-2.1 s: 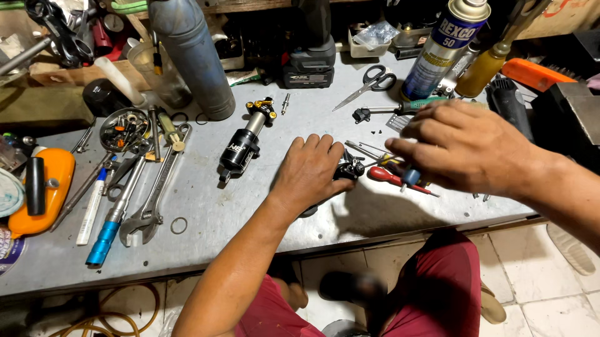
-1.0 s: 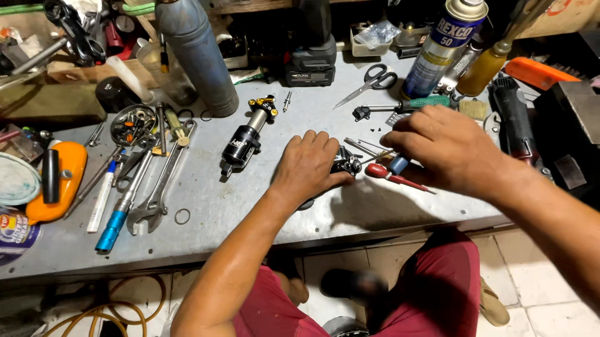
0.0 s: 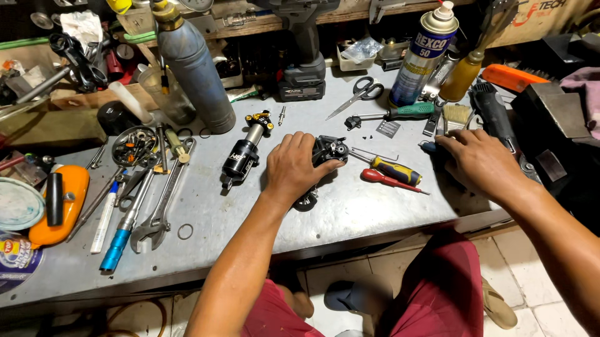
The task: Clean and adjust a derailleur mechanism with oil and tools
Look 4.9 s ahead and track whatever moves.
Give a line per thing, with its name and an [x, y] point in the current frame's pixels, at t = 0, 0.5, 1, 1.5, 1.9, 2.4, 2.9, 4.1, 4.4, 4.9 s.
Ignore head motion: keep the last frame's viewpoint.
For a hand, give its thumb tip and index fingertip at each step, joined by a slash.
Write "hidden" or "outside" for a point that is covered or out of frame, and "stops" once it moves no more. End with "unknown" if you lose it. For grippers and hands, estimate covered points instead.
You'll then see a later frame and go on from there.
black bicycle derailleur: [322, 159] [302, 144] [305, 144] [307, 142] [314, 151] [307, 146] [315, 152] [313, 152] [304, 148] [315, 153]
blue T-handle hex wrench: [431, 149] [448, 151] stops
left hand: [343, 164]/[309, 153] [314, 135]/[285, 136] [321, 137]/[287, 139] stops
right hand: [449, 163]/[438, 138] [321, 125]/[310, 135] [327, 131]/[308, 139] [330, 125]/[294, 130] [333, 130]/[310, 146] [328, 127]/[300, 142] [331, 129]/[310, 153] [331, 126]/[306, 142] [329, 130]/[298, 138] [336, 136]/[310, 149]

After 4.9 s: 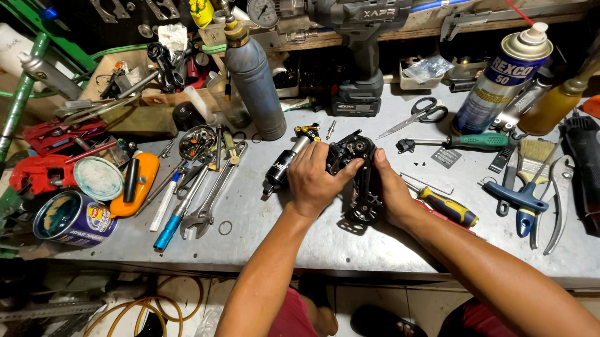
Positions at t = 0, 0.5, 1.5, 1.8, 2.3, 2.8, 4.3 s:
black bicycle derailleur: [357, 175] [348, 172] [359, 165] [360, 163] [356, 151] [350, 158] [352, 172]
left hand: [363, 163]/[328, 162] [362, 162]/[327, 162] [362, 162]/[350, 130] [366, 166]/[349, 133] [356, 161]/[342, 143] [361, 168]/[338, 146] [360, 162]/[330, 159]
right hand: [383, 160]/[354, 168] [374, 146]/[339, 163] [376, 140]/[351, 150] [386, 141]/[357, 144] [377, 157]/[363, 147] [377, 157]/[355, 165] [372, 147]/[346, 164]

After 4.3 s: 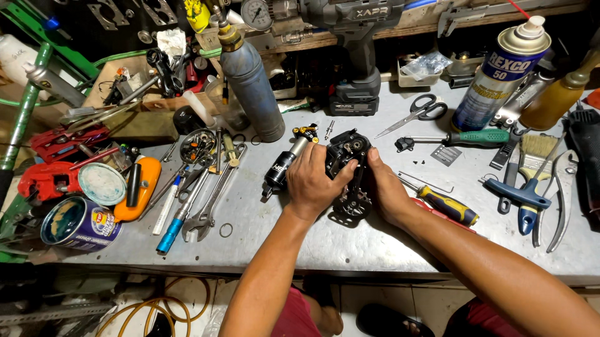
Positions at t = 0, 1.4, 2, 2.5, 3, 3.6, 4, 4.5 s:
black bicycle derailleur: [349, 172] [356, 173] [344, 168] [337, 157] [341, 160] [344, 162] stops
left hand: [357, 162]/[327, 160] [351, 159]/[322, 161] [352, 158]/[324, 160] [345, 150]/[318, 152] [340, 154]/[312, 155] [353, 160]/[323, 161] stops
right hand: [368, 147]/[343, 164] [369, 146]/[351, 173] [364, 145]/[341, 160] [335, 192]/[329, 163] [346, 190]/[333, 177] [336, 191]/[330, 183] [338, 191]/[330, 185] [343, 190]/[331, 189]

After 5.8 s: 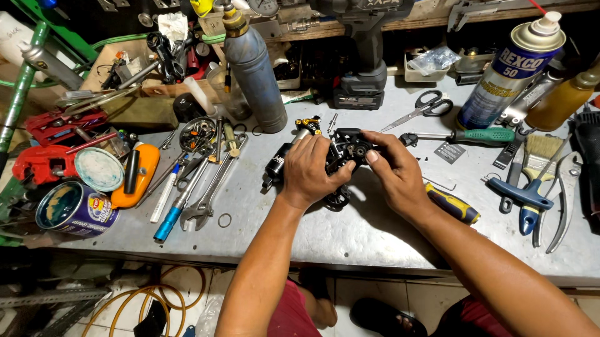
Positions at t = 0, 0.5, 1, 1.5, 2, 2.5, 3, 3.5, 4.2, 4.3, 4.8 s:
right hand: [369, 152]/[364, 133] [376, 153]/[361, 132] [374, 152]/[365, 132] [376, 156]/[360, 134] [378, 153]/[363, 133] [378, 152]/[362, 134] [379, 151]/[363, 135] [373, 148]/[374, 120] [363, 160]/[339, 177] [362, 153]/[338, 170] [358, 160]/[337, 175]

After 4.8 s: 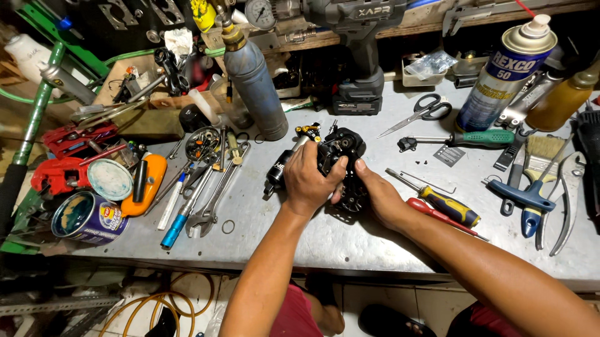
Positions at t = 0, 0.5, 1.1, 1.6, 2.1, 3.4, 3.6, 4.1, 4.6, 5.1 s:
black bicycle derailleur: [347, 168] [347, 167] [347, 168] [347, 180] [351, 193] [343, 193] [343, 193] [343, 193] [343, 193] [347, 182]
left hand: [346, 159]/[321, 157] [357, 171]/[330, 165] [356, 173]/[331, 165] [359, 182]/[334, 170] [359, 187]/[349, 165] outside/[281, 313] [292, 315]/[271, 289] outside/[281, 313] [338, 256]/[322, 226] [329, 164]/[331, 155]
right hand: [356, 166]/[336, 181] [356, 171]/[354, 129] [356, 169]/[367, 147] [384, 140]/[382, 125] [459, 274]/[458, 255] outside/[560, 328] outside outside [434, 332]/[426, 314] [364, 188]/[375, 153]

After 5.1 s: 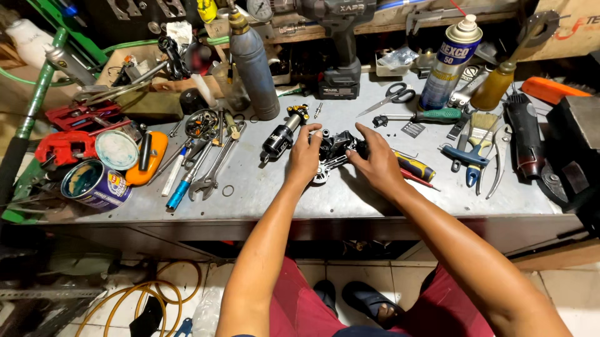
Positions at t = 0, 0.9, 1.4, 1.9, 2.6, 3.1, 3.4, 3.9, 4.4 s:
black bicycle derailleur: [334, 153] [333, 120] stops
yellow and black screwdriver: [409, 164] [395, 161] [408, 149] [437, 156] stops
red screwdriver: [409, 176] [394, 168] [407, 159] [432, 160] stops
left hand: [320, 132]/[321, 127] [309, 107]/[314, 101] [311, 106]/[316, 100] [316, 105]/[321, 97] [317, 100]/[322, 99] [313, 100]/[319, 103] [313, 100]/[319, 102] [307, 101]/[318, 102] [313, 100]/[320, 103]
right hand: [348, 153]/[357, 124] [397, 179]/[395, 163] [408, 161]/[408, 145] [366, 99]/[360, 101] [368, 98]/[355, 94] [362, 103]/[355, 96] [365, 99]/[354, 93] [372, 100]/[360, 92] [367, 104]/[356, 98]

